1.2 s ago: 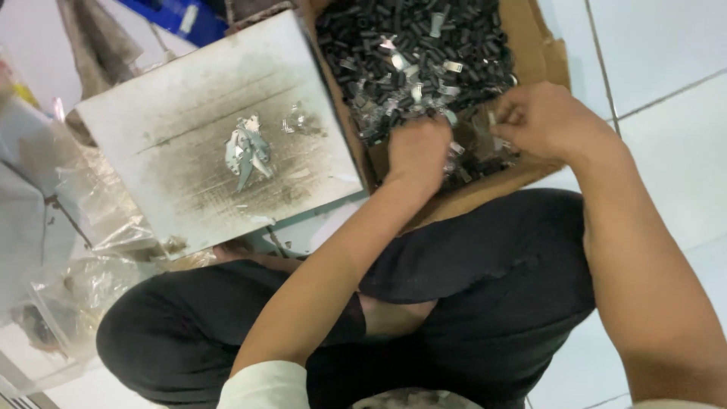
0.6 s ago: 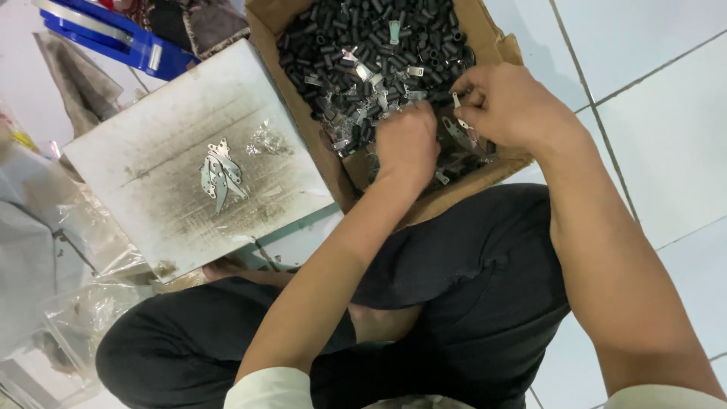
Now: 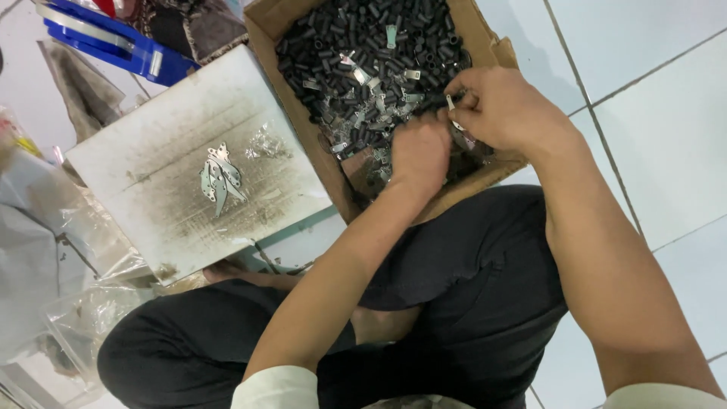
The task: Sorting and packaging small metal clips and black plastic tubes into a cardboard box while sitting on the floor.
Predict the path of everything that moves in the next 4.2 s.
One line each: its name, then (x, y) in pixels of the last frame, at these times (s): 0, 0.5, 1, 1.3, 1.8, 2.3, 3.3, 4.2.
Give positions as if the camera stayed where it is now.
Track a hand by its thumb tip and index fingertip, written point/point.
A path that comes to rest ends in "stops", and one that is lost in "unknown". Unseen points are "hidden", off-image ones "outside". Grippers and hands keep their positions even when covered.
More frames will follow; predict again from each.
small silver metal clip: (450, 102) (446, 101) (460, 111) (467, 116) (444, 111) (420, 105) (220, 165) hidden
small silver metal clip: hidden hidden hidden hidden (407, 126) (395, 120) (210, 175) hidden
left hand: (430, 135)/(440, 125) (445, 155)/(450, 166) (450, 150)/(451, 153) (445, 147)/(445, 141) (413, 146)/(420, 139) (411, 131)/(412, 115) (209, 189)/(197, 170) (387, 163)/(394, 163)
right hand: (455, 111)/(449, 96) (449, 110)/(445, 90) (480, 134)/(480, 121) (470, 128)/(470, 115) (429, 129)/(436, 121) (416, 120)/(424, 102) (225, 179)/(224, 167) (452, 149)/(431, 143)

